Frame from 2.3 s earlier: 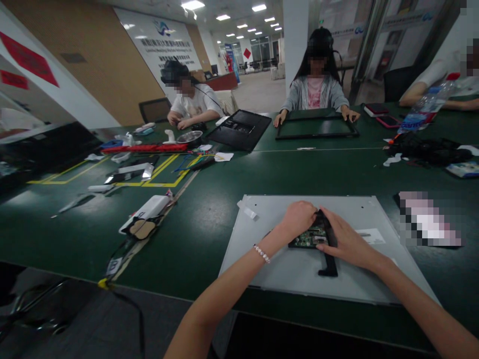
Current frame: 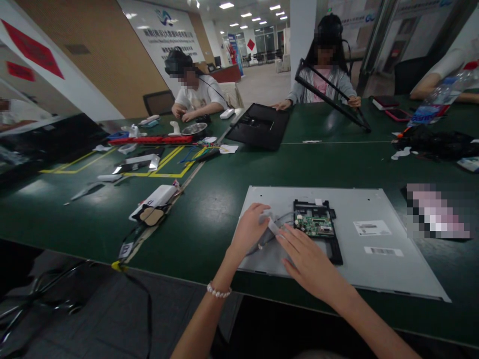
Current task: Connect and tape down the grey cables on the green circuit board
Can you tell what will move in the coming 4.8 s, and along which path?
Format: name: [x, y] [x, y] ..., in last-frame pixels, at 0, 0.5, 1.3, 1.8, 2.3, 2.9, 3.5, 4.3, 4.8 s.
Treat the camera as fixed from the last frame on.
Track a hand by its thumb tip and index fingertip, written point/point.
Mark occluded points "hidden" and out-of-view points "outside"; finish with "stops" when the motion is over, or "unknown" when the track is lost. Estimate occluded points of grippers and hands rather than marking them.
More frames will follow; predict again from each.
grey metal display panel: [327, 237] [327, 237] [327, 237] [327, 237] [327, 237] [325, 234] [294, 233] [275, 230] [259, 223]
long white tape strip: [272, 225] [271, 229] [273, 235] [273, 241] [207, 214] stops
left hand: [266, 219]/[272, 211] [265, 231]/[272, 224] [272, 240]/[274, 225] [275, 241]/[276, 233] [273, 240]/[272, 227] [316, 260]/[320, 242] [440, 337]/[408, 269] [371, 286]/[364, 256] [336, 266]/[334, 243]
right hand: [287, 259]/[275, 238] [285, 265]/[275, 246] [284, 268]/[275, 247] [288, 276]/[274, 261] [329, 210]/[323, 203] [395, 245]/[393, 223] [373, 242]/[373, 219] [351, 245]/[349, 220] [328, 242]/[319, 226]

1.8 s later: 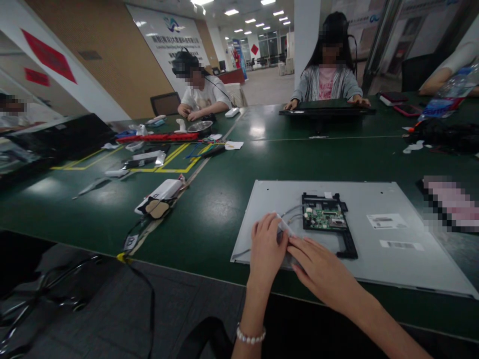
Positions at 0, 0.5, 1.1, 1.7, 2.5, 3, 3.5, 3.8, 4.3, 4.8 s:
grey metal display panel: [339, 233] [339, 233] [335, 228] [303, 225] [283, 222] [266, 213] [252, 208] [245, 207] [243, 210] [243, 210]
green circuit board in black bracket: [324, 214] [324, 214] [324, 214] [324, 214] [324, 214] [324, 214] [324, 214] [324, 214] [238, 193] [221, 182]
long white tape strip: [284, 225] [215, 195] stops
grey cables: [292, 214] [292, 214] [292, 214] [292, 214] [292, 214] [292, 214] [292, 214] [292, 214] [292, 214] [189, 200]
left hand: [283, 231]/[284, 223] [282, 230]/[281, 217] [329, 248]/[334, 229] [477, 333]/[434, 258] [391, 277]/[381, 246] [351, 257]/[347, 233] [318, 248]/[315, 221] [305, 246]/[304, 219] [249, 201]/[249, 189] [231, 187]/[230, 178]
right hand: [299, 267]/[284, 251] [341, 199]/[333, 193] [414, 236]/[410, 213] [392, 230]/[389, 208] [366, 234]/[363, 209] [341, 232]/[330, 216] [320, 228]/[305, 215] [306, 227]/[293, 214] [301, 228]/[291, 213] [301, 229]/[291, 213]

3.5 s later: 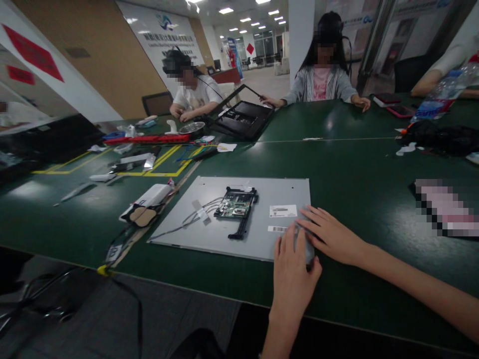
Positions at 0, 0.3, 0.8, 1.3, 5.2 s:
green circuit board in black bracket: [236, 204] [236, 204] [227, 199] [211, 188] [222, 190]
grey cables: [189, 219] [189, 219] [189, 219] [172, 208] [244, 225]
left hand: [309, 259]/[306, 230] [297, 258]/[295, 229] [239, 208]/[240, 195] [221, 193]/[220, 184] unknown
right hand: [311, 237]/[297, 223] [298, 236]/[284, 222] [292, 238]/[282, 221] [293, 239]/[282, 221] [356, 213]/[344, 196]

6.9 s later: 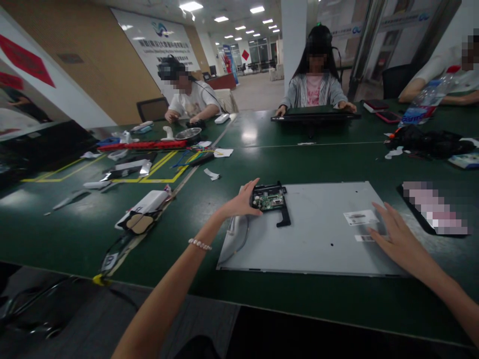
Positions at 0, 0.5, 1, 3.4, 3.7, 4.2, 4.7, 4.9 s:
green circuit board in black bracket: [268, 198] [292, 206] [308, 217] [317, 222] stops
long white tape strip: [212, 175] [212, 175] [212, 175] [265, 201] stops
grey cables: [242, 230] [252, 236] [257, 246] [266, 242] stops
left hand: [261, 214]/[260, 177] [285, 222]/[285, 181] [300, 237]/[299, 193] [257, 210]/[267, 204] [251, 216]/[261, 211] [249, 216]/[255, 211] [244, 213]/[250, 209] [244, 213]/[251, 208]
right hand: [370, 228]/[374, 206] [368, 230]/[371, 207] [369, 234]/[369, 212] [383, 246]/[380, 224] [378, 242]/[376, 219] [276, 224]/[269, 215] [260, 216]/[259, 218] [264, 214]/[261, 213]

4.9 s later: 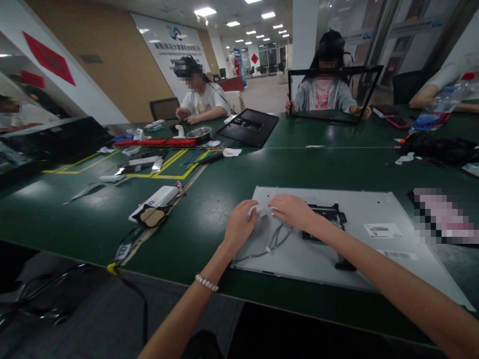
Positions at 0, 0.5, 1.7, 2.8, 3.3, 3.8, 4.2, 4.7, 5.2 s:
long white tape strip: [276, 202] [276, 202] [276, 202] [276, 202] [276, 202] [276, 202] [275, 201] [279, 201] [288, 231]
short white tape piece: [263, 209] [260, 208] [330, 203] stops
left hand: [254, 210]/[260, 205] [254, 210]/[261, 206] [315, 241]/[314, 214] outside/[439, 330] [396, 320]/[394, 308] [362, 276]/[356, 277] [273, 195]/[277, 188] [273, 191]/[274, 191] [280, 220]/[282, 221]
right hand: [273, 212]/[270, 211] [269, 212]/[268, 214] [335, 207]/[329, 208] unknown

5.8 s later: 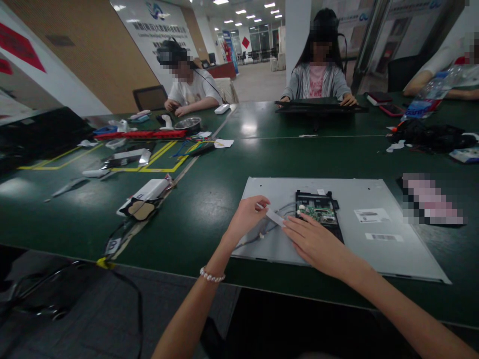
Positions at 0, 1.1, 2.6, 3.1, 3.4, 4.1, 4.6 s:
grey metal display panel: [327, 227] [327, 227] [327, 227] [327, 227] [327, 226] [312, 221] [270, 215]
left hand: [267, 210]/[271, 207] [286, 236]/[286, 219] [279, 237]/[281, 218] [277, 237]/[283, 219] [278, 239]/[285, 220] [361, 277]/[371, 256] [343, 265]/[350, 243]
right hand: [295, 243]/[282, 232] [293, 246]/[282, 237] [300, 252]/[285, 241] [417, 236]/[412, 218] [424, 244]/[418, 229] [405, 240]/[399, 226] [349, 252]/[332, 230]

